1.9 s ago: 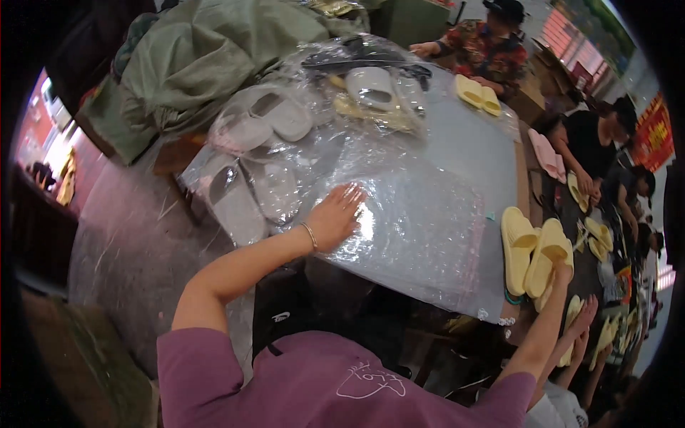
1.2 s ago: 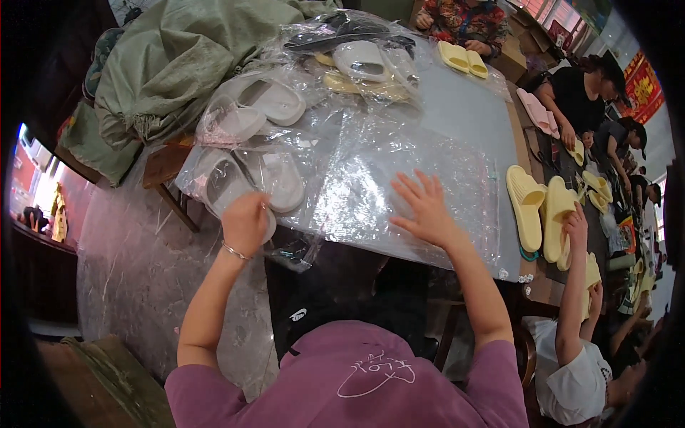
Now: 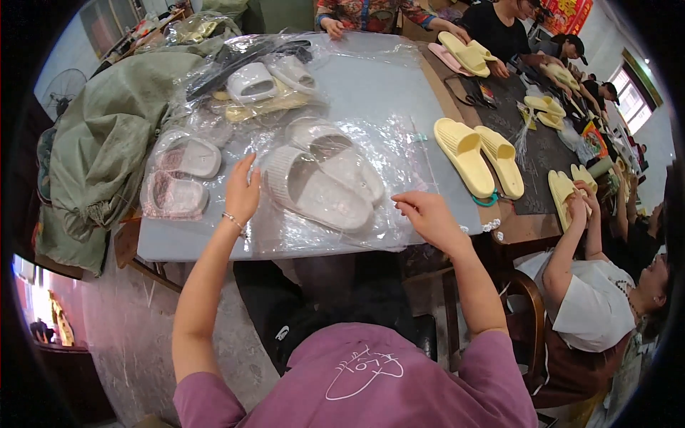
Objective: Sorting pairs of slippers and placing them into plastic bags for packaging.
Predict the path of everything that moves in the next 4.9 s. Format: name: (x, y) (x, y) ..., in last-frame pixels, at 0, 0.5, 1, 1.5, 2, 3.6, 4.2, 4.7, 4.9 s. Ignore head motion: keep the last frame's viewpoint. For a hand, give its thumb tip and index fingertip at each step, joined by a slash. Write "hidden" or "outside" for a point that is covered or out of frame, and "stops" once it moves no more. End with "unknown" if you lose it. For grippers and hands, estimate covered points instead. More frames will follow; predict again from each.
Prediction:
pair of light grey slippers: (323, 177) (314, 170) (360, 174) (494, 124) (342, 181) (510, 159) stops
pair of light grey slippers: (268, 79) (268, 79) (268, 79) (268, 79) (268, 79) (268, 79) (269, 78) (310, 97) (323, 150)
clear plastic bag: (270, 81) (270, 81) (270, 81) (270, 81) (270, 81) (270, 81) (271, 79) (308, 113) (323, 156)
left hand: (260, 169)/(256, 152) (256, 166)/(252, 156) (259, 170)/(260, 183) (257, 198)/(247, 183) (295, 219)/(282, 189) (309, 211)/(298, 183) (256, 87)/(254, 98) (252, 89)/(263, 91) (255, 104)/(267, 106)
right hand: (403, 203)/(400, 195) (309, 167)/(311, 156) (384, 168)/(372, 153) (517, 142)/(514, 119) (345, 165)/(354, 164) (513, 161)/(519, 164) (461, 194)/(470, 167) (371, 217)/(371, 193) (417, 165)/(405, 158)

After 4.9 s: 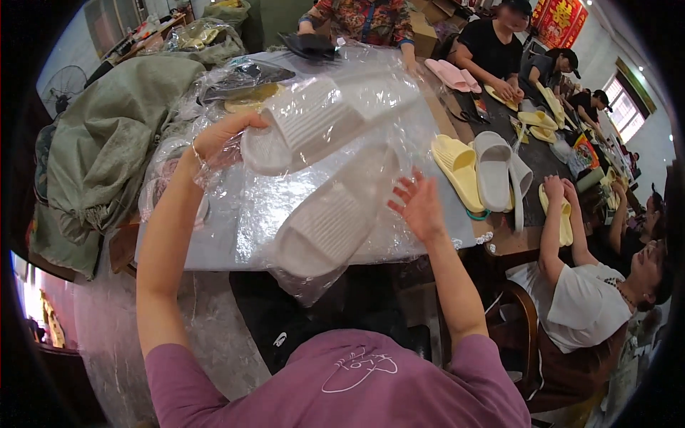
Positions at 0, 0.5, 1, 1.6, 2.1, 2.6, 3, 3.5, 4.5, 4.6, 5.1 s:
pair of light grey slippers: (326, 166) (324, 207) (328, 207) (326, 178) (376, 193) (362, 177) (378, 186) (389, 184) (486, 147) (487, 149) (485, 155)
clear plastic bag: (326, 171) (331, 208) (335, 209) (302, 233) (332, 203) stops
left hand: (261, 118)/(272, 120) (253, 196)/(258, 180) (270, 220)/(266, 197) (276, 217)/(268, 189) (280, 208)/(269, 184) (275, 180)/(273, 156) (284, 180)/(275, 158) (283, 243)/(278, 213) (276, 243)/(271, 214) (274, 242)/(269, 213) (204, 199)/(162, 175)
right hand: (414, 180)/(402, 173) (402, 209)/(404, 199) (329, 210)/(329, 198) (360, 185)/(358, 164) (376, 186)/(383, 183) (347, 170)/(351, 167) (373, 180)/(381, 175) (385, 178)/(393, 176) (493, 155)/(513, 155) (494, 156)/(514, 157) (401, 195)/(406, 172)

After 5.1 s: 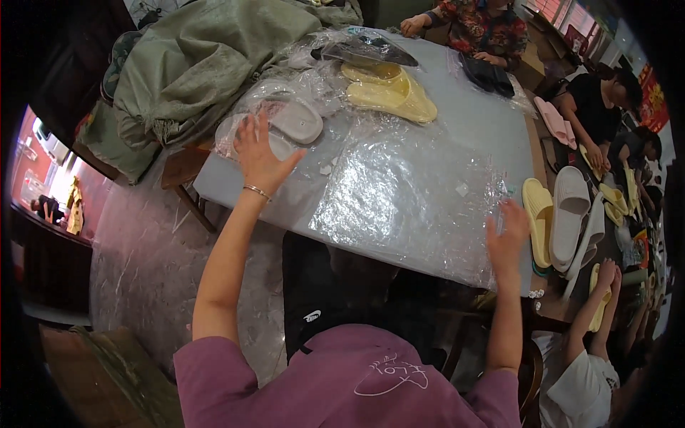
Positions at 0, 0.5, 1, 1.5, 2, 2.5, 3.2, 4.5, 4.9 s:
pair of light grey slippers: (276, 126) (307, 105) (415, 203) (423, 198) (469, 219) (476, 227) (407, 192) (586, 225) (576, 230)
clear plastic bag: (270, 126) (305, 97) (428, 210) (432, 207) (473, 222) (446, 214) (451, 207) (441, 209) (441, 209)
left hand: (299, 150)/(263, 109) (260, 9)/(267, 18) (474, 178)/(465, 143) (365, 192)/(369, 171) (367, 198)/(364, 173) (378, 158)/(376, 166) (383, 213)/(388, 192) (383, 179)/(384, 151) (378, 174)/(380, 148)
right hand: (491, 224)/(504, 205) (421, 249)/(435, 217) (539, 231)/(542, 223) (459, 216)/(464, 194) (480, 222)/(482, 212) (488, 237)/(490, 215) (418, 185)/(426, 183) (590, 216)/(595, 222) (578, 219)/(585, 231)

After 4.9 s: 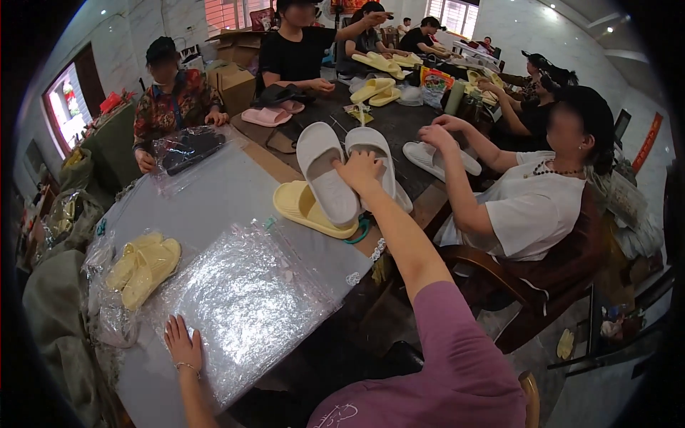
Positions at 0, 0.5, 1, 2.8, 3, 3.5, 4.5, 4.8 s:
pair of yellow slippers: (143, 267) (143, 267) (143, 267) (141, 227) (195, 272) (209, 339) (212, 343) (244, 310)
clear plastic bag: (141, 270) (141, 270) (141, 270) (137, 231) (189, 268) (224, 326) (219, 333) (250, 305)
left hand: (195, 334)/(177, 317) (197, 332)/(179, 318) (150, 295)/(153, 292) (116, 259)/(126, 252) (120, 280)/(133, 273) (121, 326)/(116, 317) (195, 369)/(175, 354) (199, 366)/(180, 353)
right hand: (336, 164)/(356, 157) (337, 367)/(333, 349) unknown

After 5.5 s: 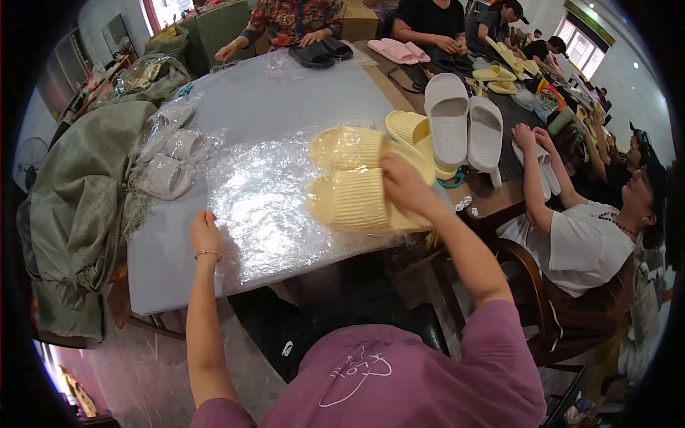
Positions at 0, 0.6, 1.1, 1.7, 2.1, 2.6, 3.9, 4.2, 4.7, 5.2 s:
pair of yellow slippers: (366, 180) (275, 223) (346, 176) (298, 204) (302, 206) (302, 205) (299, 207) (295, 207) (450, 105) (461, 120)
left hand: (209, 211)/(212, 216) (242, 242)/(238, 219) (252, 234)/(238, 211) (240, 190)/(226, 172) (303, 203)/(289, 174) (304, 203)/(290, 173) (282, 204)/(270, 178) (238, 239)/(226, 220) (234, 242)/(222, 223) (237, 243)/(230, 222)
right hand: (381, 178)/(376, 169) (293, 203)/(297, 192) (349, 162)/(355, 159) (307, 212)/(305, 194) (348, 188)/(346, 184) (345, 184)/(342, 182) (416, 203)/(423, 192) (296, 207)/(297, 197) (455, 102)/(459, 98) (458, 111)/(472, 115)

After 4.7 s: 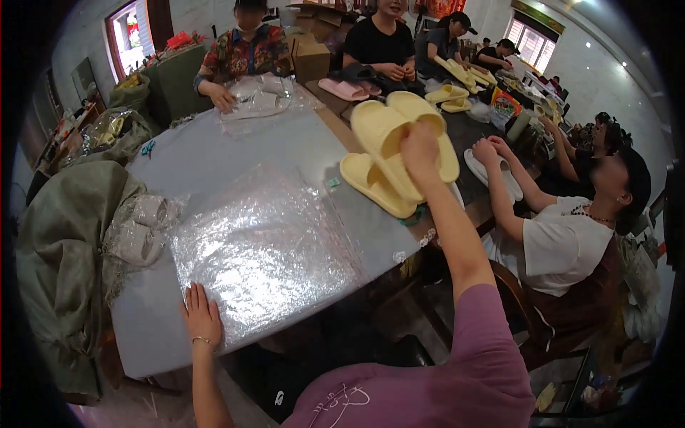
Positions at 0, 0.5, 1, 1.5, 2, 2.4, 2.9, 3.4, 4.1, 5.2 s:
pair of yellow slippers: (404, 141) (418, 152) (424, 155) stops
pair of light grey slippers: (142, 230) (142, 230) (142, 230) (142, 230) (142, 230) (147, 224) (157, 209) (228, 234) (274, 259) (343, 203)
clear plastic bag: (144, 229) (144, 229) (144, 229) (144, 229) (144, 229) (149, 223) (153, 205) (208, 260) (279, 264) (268, 279)
left hand: (213, 303)/(199, 285) (215, 303)/(205, 283) (225, 293)/(221, 269) (196, 261)/(178, 237) (130, 238)/(132, 243) (138, 239)/(142, 246) (121, 222)/(127, 219) (145, 299)/(149, 278) (168, 284)/(156, 265) (181, 299)/(186, 295)
right hand: (409, 136)/(413, 131) (415, 143)/(430, 143) (375, 153)/(386, 134) (270, 264)/(261, 231) (267, 270)/(258, 234) (265, 269)/(257, 233) unknown

